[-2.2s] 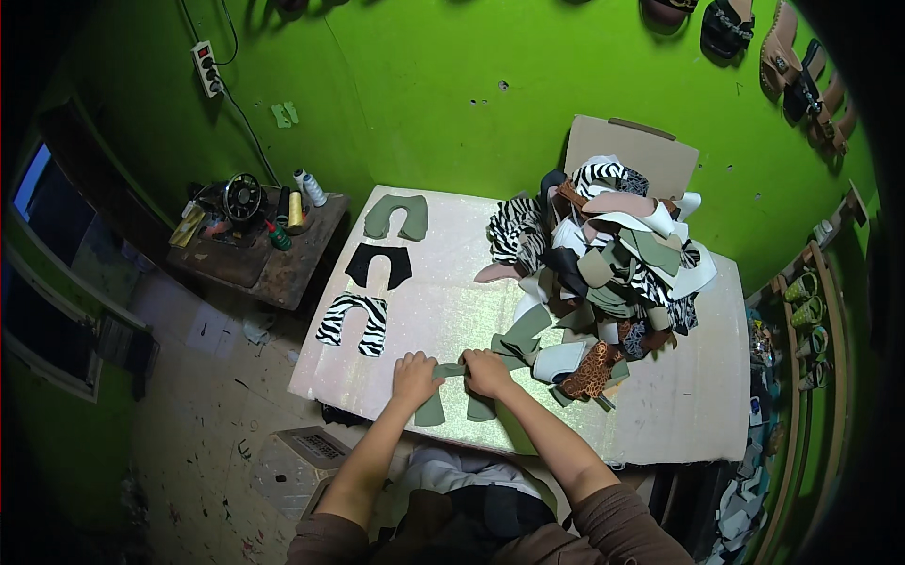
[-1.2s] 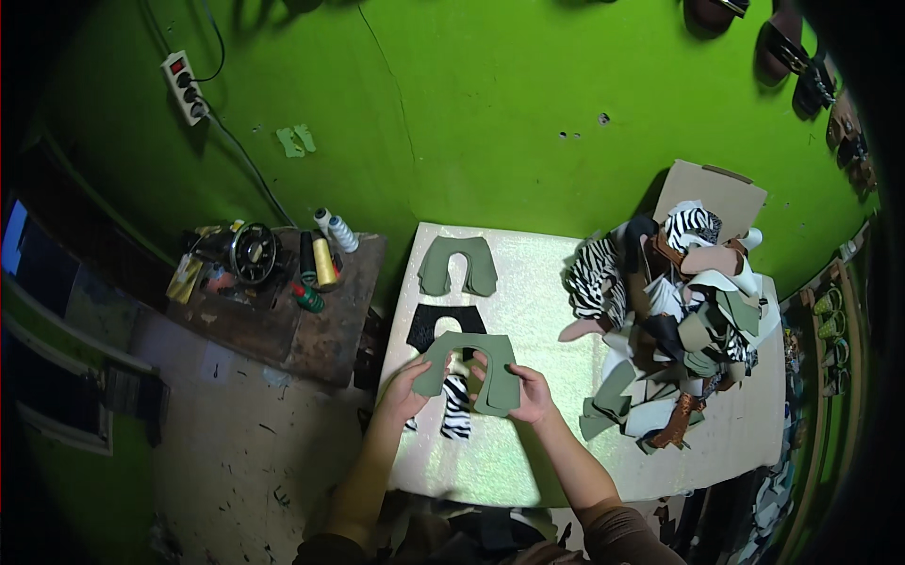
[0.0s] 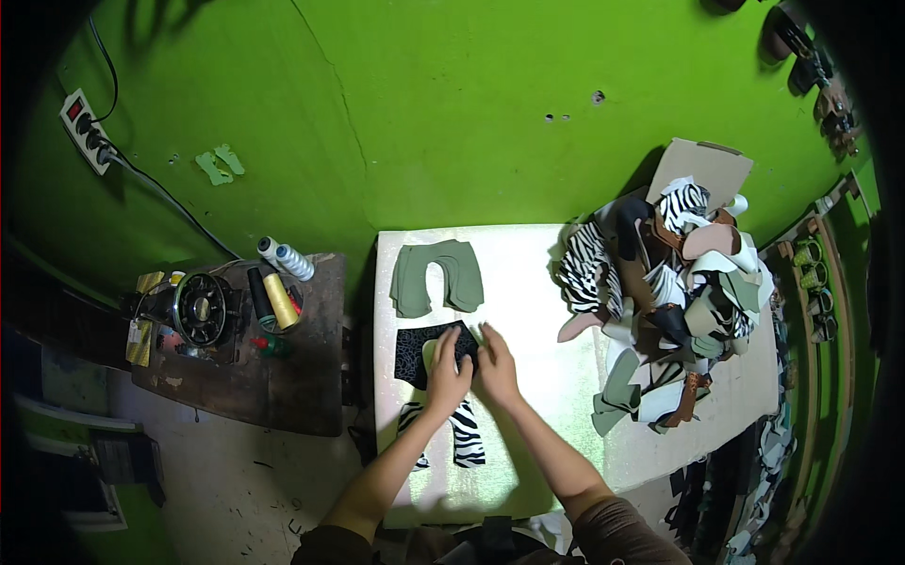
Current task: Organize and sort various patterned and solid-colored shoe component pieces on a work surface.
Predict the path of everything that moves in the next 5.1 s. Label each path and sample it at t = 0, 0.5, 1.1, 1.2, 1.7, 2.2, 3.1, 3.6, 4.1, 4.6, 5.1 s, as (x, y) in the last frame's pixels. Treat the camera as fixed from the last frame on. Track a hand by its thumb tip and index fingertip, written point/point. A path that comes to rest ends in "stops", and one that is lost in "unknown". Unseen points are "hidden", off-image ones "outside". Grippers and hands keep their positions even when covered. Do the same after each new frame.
bunch of olive green U-shaped pieces: (617, 390) (617, 390) (620, 389) (621, 406) (636, 389) (621, 410) (631, 412) (624, 430) (623, 431) (631, 418) (632, 410)
left hand: (467, 355)/(457, 329) (555, 404)/(551, 402) (607, 404)/(604, 395) (613, 394)/(607, 387) (600, 386)/(584, 371) (607, 403)/(607, 392) (628, 411)/(625, 396) (608, 400)/(618, 401) (604, 408)/(614, 394) (607, 399)/(624, 390) (627, 412)/(623, 397)
right hand: (484, 348)/(485, 325) (574, 416)/(566, 404) (626, 407)/(626, 399) (633, 404)/(633, 395) (637, 384)/(632, 369) (636, 402)/(632, 385) (639, 406)/(631, 390) (638, 413)/(640, 396) (638, 415)/(640, 402) (648, 413)/(642, 404) (638, 410)/(635, 384)

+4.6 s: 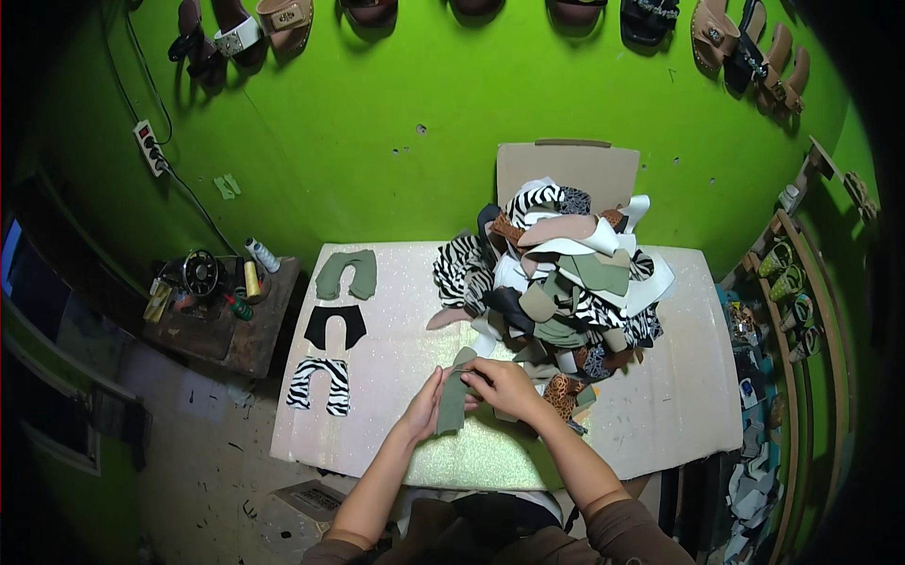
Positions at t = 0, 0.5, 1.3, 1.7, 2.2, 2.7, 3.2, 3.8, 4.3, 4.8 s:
bunch of olive green U-shaped pieces: (454, 387) (454, 379) (377, 362) (356, 329) (350, 262) stops
leopard print U-shaped piece: (563, 394) (563, 394) (563, 394) (563, 394) (563, 394) (563, 394) (563, 394) (558, 386) (539, 412) (576, 384)
left hand: (438, 367)/(468, 370) (454, 383)/(461, 373) (368, 356)/(381, 360) (331, 349)/(344, 344) (327, 283)/(339, 281) (333, 300)/(318, 277) (386, 365)/(378, 337) (526, 392)/(524, 369) (522, 415)/(516, 396) (520, 385)/(513, 368)
right hand: (465, 381)/(465, 375) (460, 380)/(459, 355) (391, 384)/(392, 384) (382, 346)/(379, 342) (371, 284)/(372, 275) (380, 302)/(383, 287) (406, 354)/(411, 331) (532, 394)/(526, 383) (550, 402)/(546, 384) (584, 358)/(582, 351)

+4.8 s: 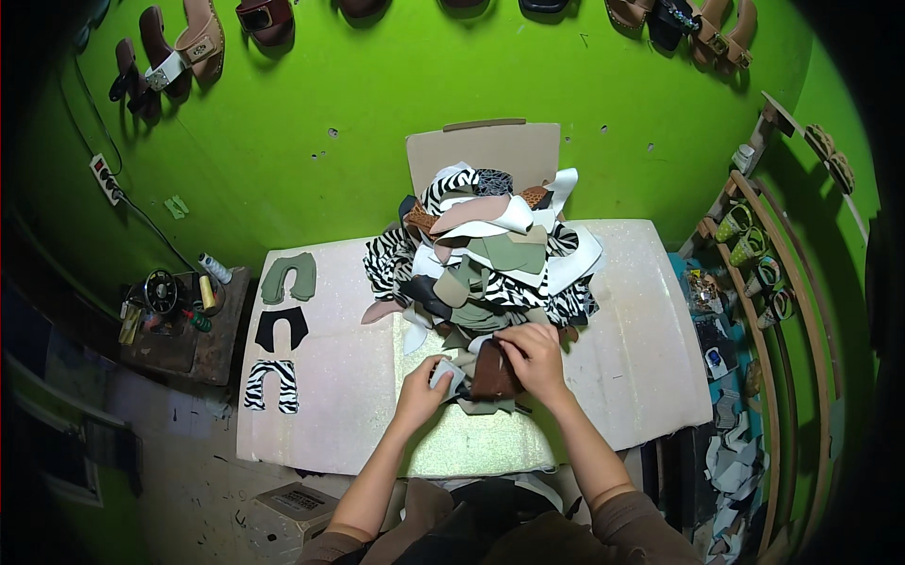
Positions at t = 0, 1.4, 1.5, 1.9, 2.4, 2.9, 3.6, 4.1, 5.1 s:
leopard print U-shaped piece: (493, 370) (412, 403) (399, 411) (381, 405) stops
leopard print U-shaped piece: hidden hidden hidden hidden hidden hidden (538, 343) (542, 371) (523, 424)
dark patterned piece with white backing: (447, 374) (448, 444) (445, 437) stops
left hand: (449, 373)/(442, 356) (386, 406)/(392, 405) (377, 413)/(384, 412) (374, 422)/(362, 400) (399, 429)/(388, 405) (499, 388)/(496, 372) (528, 360)/(520, 350) (540, 357)/(541, 357) (494, 418)/(484, 380)
right hand: (504, 342)/(501, 336) (438, 408)/(435, 382) (423, 417)/(420, 391) (419, 422)/(410, 397) (407, 428)/(407, 405) (512, 381)/(508, 367) (546, 345)/(543, 345) (547, 393)/(546, 392) (523, 424)/(516, 419)

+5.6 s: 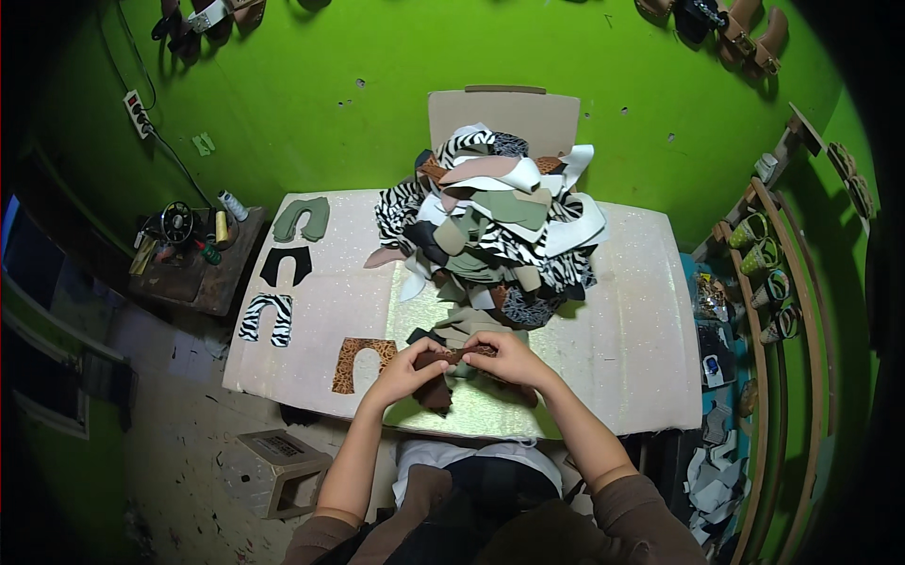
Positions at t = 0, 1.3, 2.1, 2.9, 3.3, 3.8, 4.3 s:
leopard print U-shaped piece: (368, 345) (368, 345) (368, 345) (374, 348) (367, 344) (354, 347) (321, 334)
leopard print U-shaped piece: (450, 360) (386, 350) (376, 345) (381, 348) (374, 343) (358, 348) (325, 335)
left hand: (448, 367)/(442, 358) (360, 362)/(360, 356) (373, 360)/(370, 334) (370, 358)/(364, 347) (357, 355)/(360, 348) (340, 360)/(349, 355) (307, 355)/(315, 350)
right hand: (466, 359)/(464, 351) (410, 360)/(416, 355) (384, 357)/(387, 333) (392, 356)/(397, 342) (383, 349)/(386, 345) (381, 366)/(373, 358) (346, 359)/(342, 350)

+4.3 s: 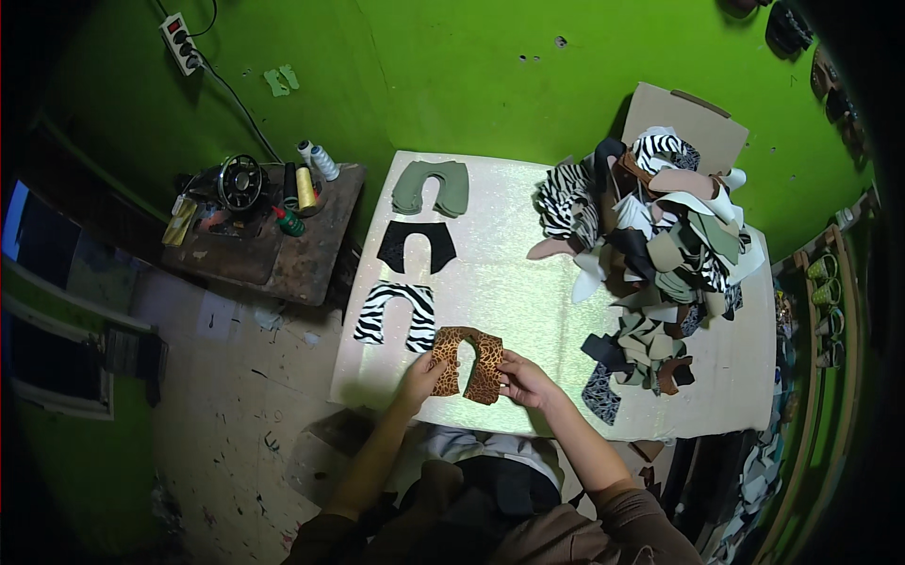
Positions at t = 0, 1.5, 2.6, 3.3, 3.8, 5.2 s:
leopard print U-shaped piece: (468, 338) (399, 360) (404, 362) (397, 357) (395, 349) (395, 349)
leopard print U-shaped piece: (468, 336) (400, 359) (404, 361) (397, 357) (395, 348) (395, 348)
left hand: (445, 361)/(451, 352) (374, 355)/(368, 352) (401, 318)/(385, 286) (398, 363)/(398, 346) (394, 368)/(400, 341) (609, 353)/(600, 329)
right hand: (497, 366)/(487, 353) (427, 374)/(436, 372) (426, 320)/(443, 301) (404, 362)/(412, 349) (407, 367)/(412, 341) (635, 347)/(643, 320)

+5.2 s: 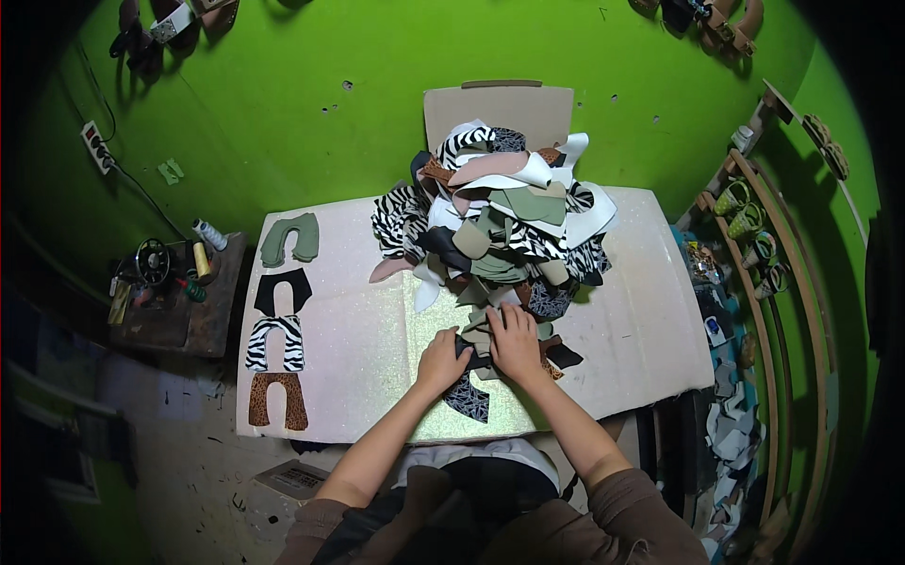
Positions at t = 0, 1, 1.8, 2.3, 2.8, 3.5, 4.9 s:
olive green U-shaped piece: (485, 336) (435, 308) (368, 332) (368, 354) (383, 363) (385, 345) (385, 345)
olive green U-shaped piece: hidden hidden hidden hidden hidden (519, 339) (391, 344)
left hand: (468, 349)/(455, 328) (421, 327)/(402, 299) (356, 341)/(353, 321) (362, 353)/(367, 333) (360, 359)/(364, 357) (448, 361)/(451, 346) (364, 347)/(360, 346)
right hand: (495, 337)/(491, 308) (431, 286)/(437, 288) (376, 333)/(376, 331) (380, 361)/(357, 336) (401, 367)/(402, 359) (474, 350)/(475, 333) (421, 349)/(426, 348)

